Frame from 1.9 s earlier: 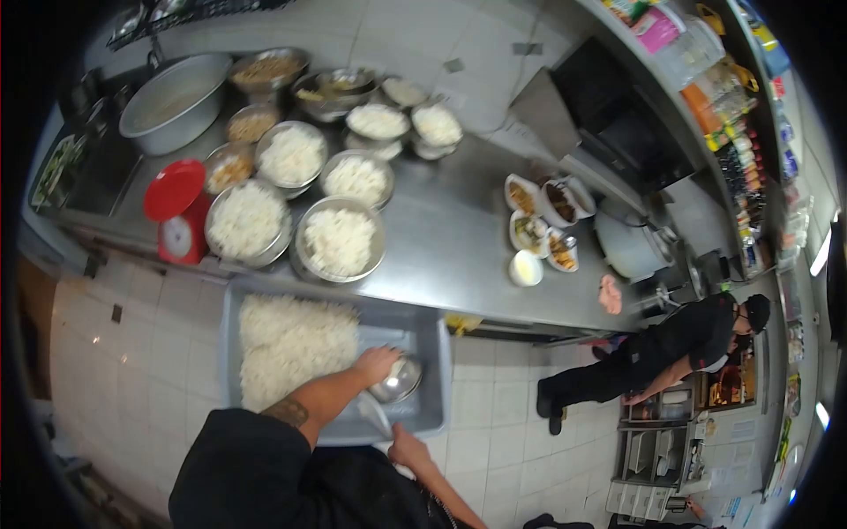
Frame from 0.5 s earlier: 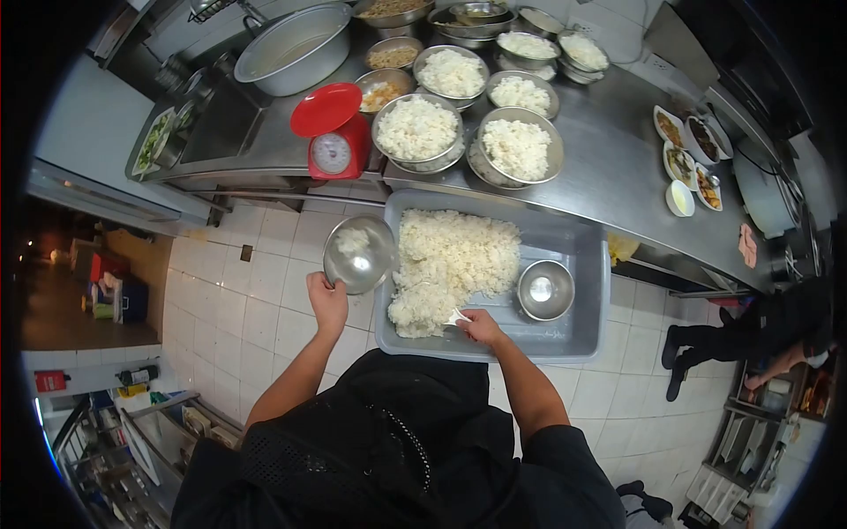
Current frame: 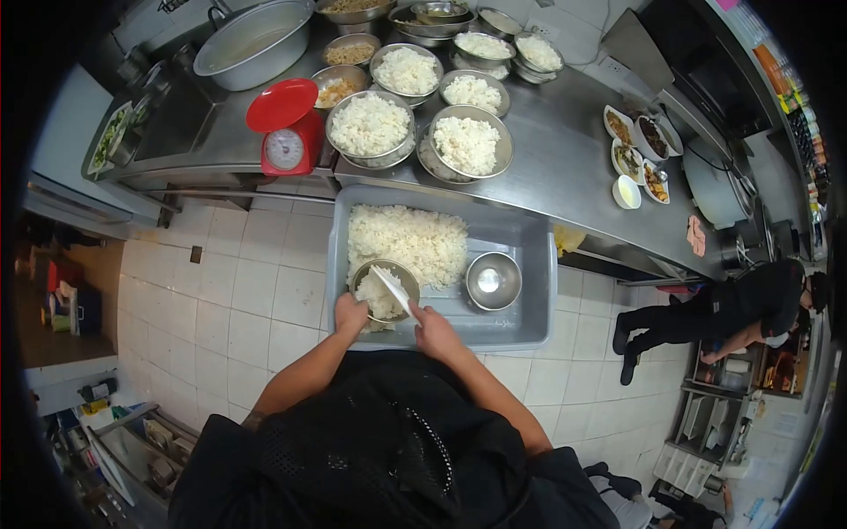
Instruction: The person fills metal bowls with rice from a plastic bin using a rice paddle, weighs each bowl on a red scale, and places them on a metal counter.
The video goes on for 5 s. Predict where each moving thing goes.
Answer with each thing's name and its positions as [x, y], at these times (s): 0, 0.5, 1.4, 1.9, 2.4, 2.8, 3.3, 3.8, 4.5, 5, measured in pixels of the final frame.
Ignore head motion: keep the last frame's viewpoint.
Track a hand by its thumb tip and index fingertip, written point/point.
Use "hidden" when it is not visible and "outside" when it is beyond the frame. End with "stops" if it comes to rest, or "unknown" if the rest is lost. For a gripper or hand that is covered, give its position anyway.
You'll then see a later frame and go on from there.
small metal bowl: [384, 290] [368, 295] [327, 277] [389, 284] [384, 288] [356, 303] [278, 166] [271, 101] [268, 101] [268, 117]
white slotted rice paddle: [398, 294] [449, 269] [411, 318] [421, 282] [411, 309] [462, 263] [430, 305] [438, 312] [444, 312] [454, 301]
left hand: [363, 302]/[362, 301] [348, 307]/[349, 309] [304, 303]/[298, 309] [363, 299]/[357, 303] [366, 304]/[365, 305] [334, 325]/[332, 326] [256, 201]/[255, 199] [250, 121]/[251, 124] [239, 120]/[242, 130] [244, 154]/[243, 150]
right hand: [424, 325]/[418, 302] [477, 290]/[474, 283] [414, 322]/[409, 318] [442, 314]/[435, 290] [447, 339]/[432, 315] [473, 282]/[475, 278] [443, 318]/[437, 309] [457, 336]/[457, 325] [459, 325]/[467, 316] [465, 311]/[468, 308]

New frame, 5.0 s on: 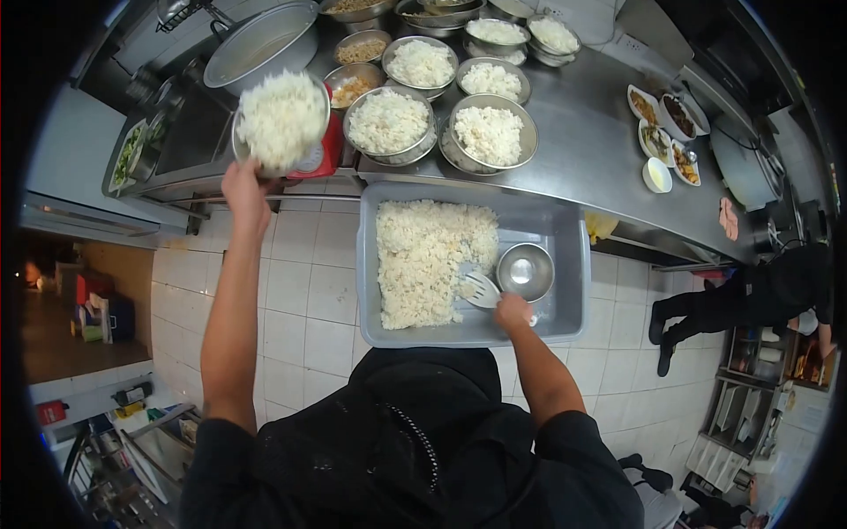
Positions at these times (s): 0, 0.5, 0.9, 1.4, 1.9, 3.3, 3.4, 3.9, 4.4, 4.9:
small metal bowl: [281, 123] [352, 284] [394, 277] [409, 265] [421, 271] [290, 109] [291, 108] [291, 109] [429, 107] [565, 164]
white slotted rice paddle: [487, 295] [443, 301] [456, 272] [466, 313] [419, 280] [475, 297] [475, 297] [475, 310] [488, 314] [495, 310]
left hand: [260, 163]/[259, 159] [330, 308]/[327, 310] [367, 297]/[366, 299] [384, 287]/[387, 282] [391, 289]/[392, 287] [260, 129]/[260, 132] [258, 128]/[259, 132] [253, 128]/[256, 135] [396, 124]/[394, 126] [566, 182]/[563, 180]
right hand: [498, 304]/[501, 301] [452, 310]/[452, 310] [476, 301]/[472, 280] [501, 346]/[485, 322] [458, 320]/[442, 291] [479, 341]/[485, 313] [478, 339]/[484, 311] [483, 343]/[488, 316] [495, 347]/[497, 322] [505, 342]/[503, 319]

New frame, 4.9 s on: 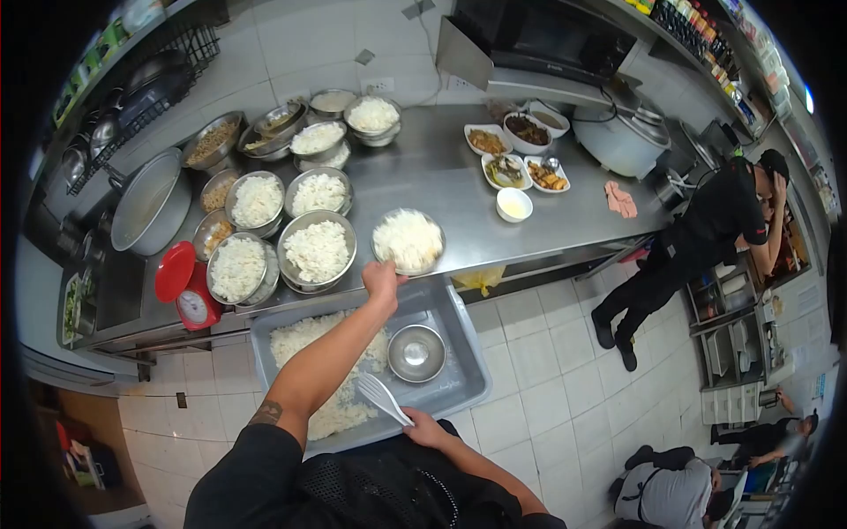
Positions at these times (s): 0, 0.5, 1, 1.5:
small metal bowl: [408, 242] [383, 168] stops
white slotted rice paddle: [385, 401] [395, 418] [407, 409] [398, 397]
small metal bowl: [416, 353] [416, 353] [422, 357] [280, 363]
left hand: [398, 265]/[396, 264] [403, 347]/[401, 329] [411, 345]/[413, 336] [259, 386]/[257, 384]
right hand: [405, 426]/[396, 407] [410, 436]/[405, 417] [420, 431]/[417, 413] [414, 401]/[416, 397]

